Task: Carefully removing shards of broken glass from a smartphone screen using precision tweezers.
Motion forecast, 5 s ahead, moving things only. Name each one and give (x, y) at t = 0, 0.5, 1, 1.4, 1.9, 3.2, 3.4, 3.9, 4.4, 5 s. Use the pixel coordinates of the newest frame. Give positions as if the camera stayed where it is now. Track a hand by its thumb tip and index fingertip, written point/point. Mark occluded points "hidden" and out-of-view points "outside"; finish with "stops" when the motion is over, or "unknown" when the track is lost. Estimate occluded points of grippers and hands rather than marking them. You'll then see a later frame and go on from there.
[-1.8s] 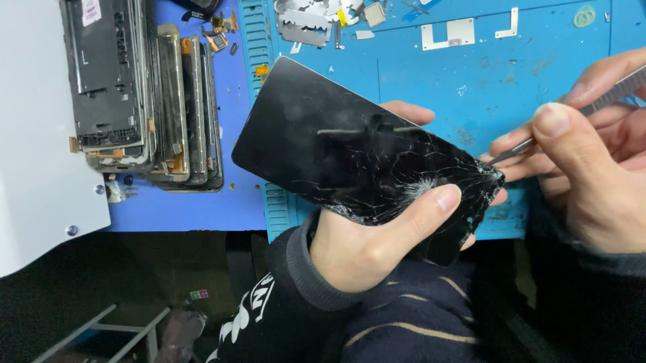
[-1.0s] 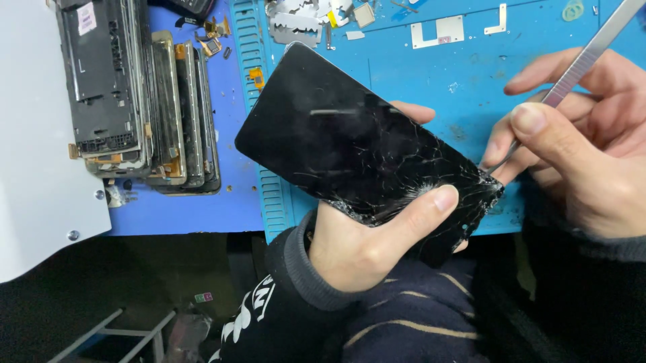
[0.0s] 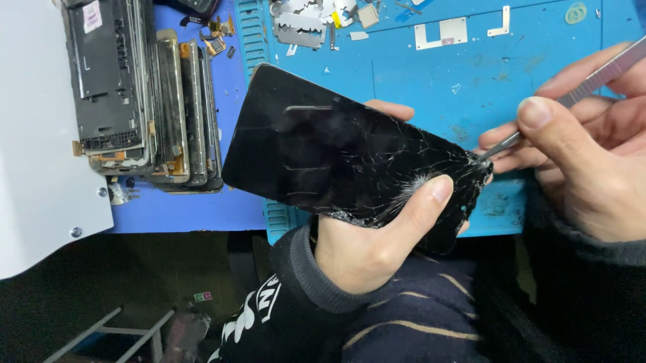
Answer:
cracked black smartphone screen: (355, 159) (352, 166) (363, 164) (355, 164) (351, 167) (351, 173) (350, 167) stops
slim metal scalpel-like tool: (570, 99) (576, 104) (584, 116) (593, 121) (570, 152) (551, 190) (519, 210) (581, 193) (543, 199) (559, 191)
left hand: (442, 189)/(407, 123) (443, 189)/(401, 127) (438, 191)/(413, 128) (431, 188)/(417, 134) (417, 191)/(415, 129) (412, 200)/(404, 125) (418, 197)/(398, 126) (424, 197)/(393, 123) (421, 195)/(397, 126) (426, 196)/(401, 130)
right hand: (531, 99)/(545, 84) (544, 100)/(567, 97) (556, 106)/(577, 89) (567, 112)/(547, 115) (557, 145)/(558, 140) (542, 174)/(551, 153) (519, 226)/(510, 203) (575, 204)/(584, 166) (526, 237)/(557, 186) (518, 193)/(538, 169)

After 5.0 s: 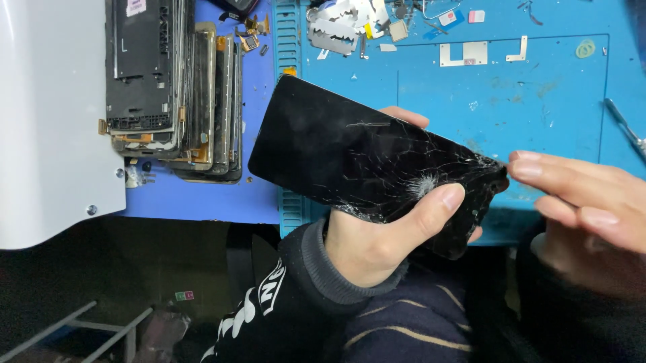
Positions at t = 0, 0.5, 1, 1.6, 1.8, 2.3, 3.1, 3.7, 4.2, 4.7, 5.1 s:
cracked black smartphone screen: (374, 165) (352, 163) (360, 164) (361, 163) (375, 162) (382, 161) (384, 161) (388, 162) (388, 162) (383, 164) (382, 163)
slim metal scalpel-like tool: (570, 205) (589, 239) (580, 258) (618, 194) (566, 255) (569, 264) (623, 192) (603, 181) (591, 179) (598, 158) (600, 137)
left hand: (451, 199)/(429, 135) (423, 169)/(391, 97) (424, 172)/(392, 102) (440, 183)/(414, 118) (448, 191)/(425, 125) (462, 201)/(446, 124) (458, 195)/(431, 117) (460, 194)/(432, 121) (463, 198)/(440, 127) (457, 197)/(429, 124) (463, 193)/(432, 115)
right hand: (530, 205)/(552, 183) (538, 200)/(562, 191) (502, 209)/(539, 190) (608, 209)/(599, 187) (512, 238)/(562, 225) (522, 211)/(554, 205) (573, 187)/(552, 181) (546, 157)/(551, 162) (530, 175)/(553, 164) outside/(599, 157) outside/(617, 136)

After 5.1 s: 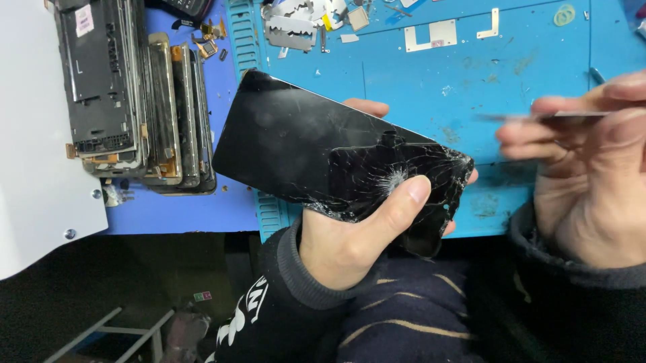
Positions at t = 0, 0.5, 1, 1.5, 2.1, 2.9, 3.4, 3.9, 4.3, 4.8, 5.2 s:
cracked black smartphone screen: (341, 163) (341, 161) (338, 200) (345, 169) (349, 167) (347, 167) (358, 201) (340, 170) (337, 167) (339, 172) (336, 176)
slim metal scalpel-like tool: (575, 115) (554, 130) (553, 131) (555, 124) (566, 134) (550, 153) (543, 267) (589, 155) (562, 158) (561, 159) (458, 275)
left hand: (421, 189)/(390, 110) (422, 189)/(388, 114) (436, 190)/(403, 130) (432, 198)/(396, 128) (431, 198)/(401, 125) (419, 194)/(405, 128) (444, 193)/(426, 152) (423, 188)/(396, 119) (421, 193)/(394, 124) (428, 191)/(399, 133) (428, 184)/(397, 135)
right hand: (626, 129)/(594, 112) (591, 117)/(605, 102) (581, 126)/(590, 115) (563, 110)/(587, 99) (555, 117)/(569, 109) (567, 153)/(560, 145) (482, 203)/(508, 186) (635, 178)/(586, 161) (580, 154)/(595, 142) (559, 155)/(582, 144) (429, 236)/(453, 224)

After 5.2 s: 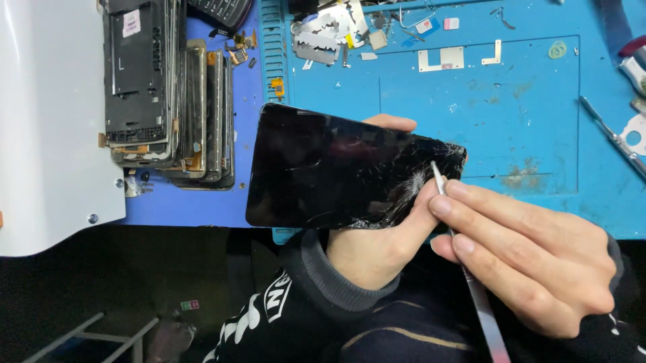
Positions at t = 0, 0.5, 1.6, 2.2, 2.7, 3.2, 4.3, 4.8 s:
cracked black smartphone screen: (351, 173) (337, 168) (341, 168) (343, 170) (353, 170) (371, 168) (386, 164) (391, 163)
slim metal scalpel-like tool: (469, 270) (581, 201) (554, 235) (590, 197) (576, 94) hidden (574, 112) (555, 116)
left hand: (440, 185)/(413, 136) (404, 167)/(377, 104) (407, 174)/(379, 109) (418, 184)/(394, 125) (426, 191)/(407, 124) (443, 200)/(417, 124) (454, 205)/(433, 121) (459, 200)/(430, 124)
right hand: (440, 235)/(468, 220) (544, 170)/(577, 169) (472, 198)/(484, 166) (566, 195)/(529, 142) outside/(586, 140) (629, 153)/(599, 171) (552, 114)/(604, 56) (539, 125)/(567, 52)

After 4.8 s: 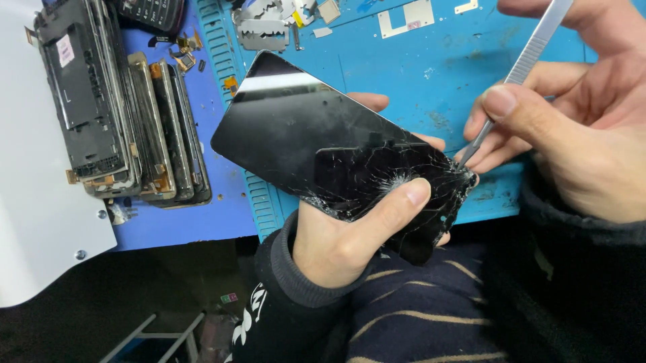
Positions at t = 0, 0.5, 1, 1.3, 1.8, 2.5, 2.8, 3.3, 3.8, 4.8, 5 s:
slim metal scalpel-like tool: (518, 75) (504, 81) (496, 81) (528, 64) (541, 77) (512, 85) (503, 85) (503, 86) (529, 73) (509, 86) (500, 88)
left hand: (417, 186)/(379, 109) (421, 189)/(395, 117) (423, 194)/(394, 116) (416, 188)/(386, 108) (413, 190)/(382, 112) (421, 198)/(393, 118) (422, 199)/(395, 121) (422, 200)/(398, 124) (415, 195)/(389, 118) stops
right hand: (501, 89)/(521, 0) (490, 98)/(485, 18) (486, 106)/(466, 38) (511, 87)/(511, 22) (513, 90)/(548, 29) (489, 111)/(491, 64) (484, 112)/(473, 62) (488, 112)/(470, 66) (513, 95)/(512, 60) (490, 111)/(494, 78) (484, 113)/(480, 88)

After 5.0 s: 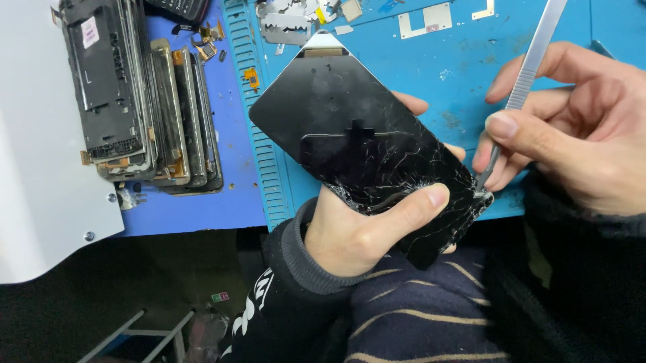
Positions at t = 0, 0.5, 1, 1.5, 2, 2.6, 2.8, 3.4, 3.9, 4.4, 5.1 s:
cracked black smartphone screen: (370, 152) (373, 152) (374, 151) (364, 150) (365, 150) (363, 149) (356, 148) (338, 151) (351, 162) stops
slim metal scalpel-like tool: (520, 91) (515, 87) (523, 85) (555, 84) (538, 88) (539, 81) (540, 81) (628, 135) (513, 159) (495, 159) (503, 157)
left hand: (436, 195)/(413, 117) (438, 196)/(416, 117) (436, 193)/(414, 113) (430, 188)/(403, 113) (430, 192)/(405, 113) (431, 189)/(404, 112) (431, 188)/(403, 114) (424, 175)/(382, 93) (438, 189)/(412, 128) (432, 202)/(399, 116) (434, 203)/(403, 113)
right hand: (502, 115)/(499, 90) (501, 116)/(485, 86) (510, 112)/(490, 79) (529, 103)/(541, 67) (510, 114)/(517, 86) (520, 103)/(520, 85) (519, 100)/(522, 76) outside/(616, 123) (492, 173)/(478, 143) (507, 168)/(486, 152) (495, 166)/(494, 151)

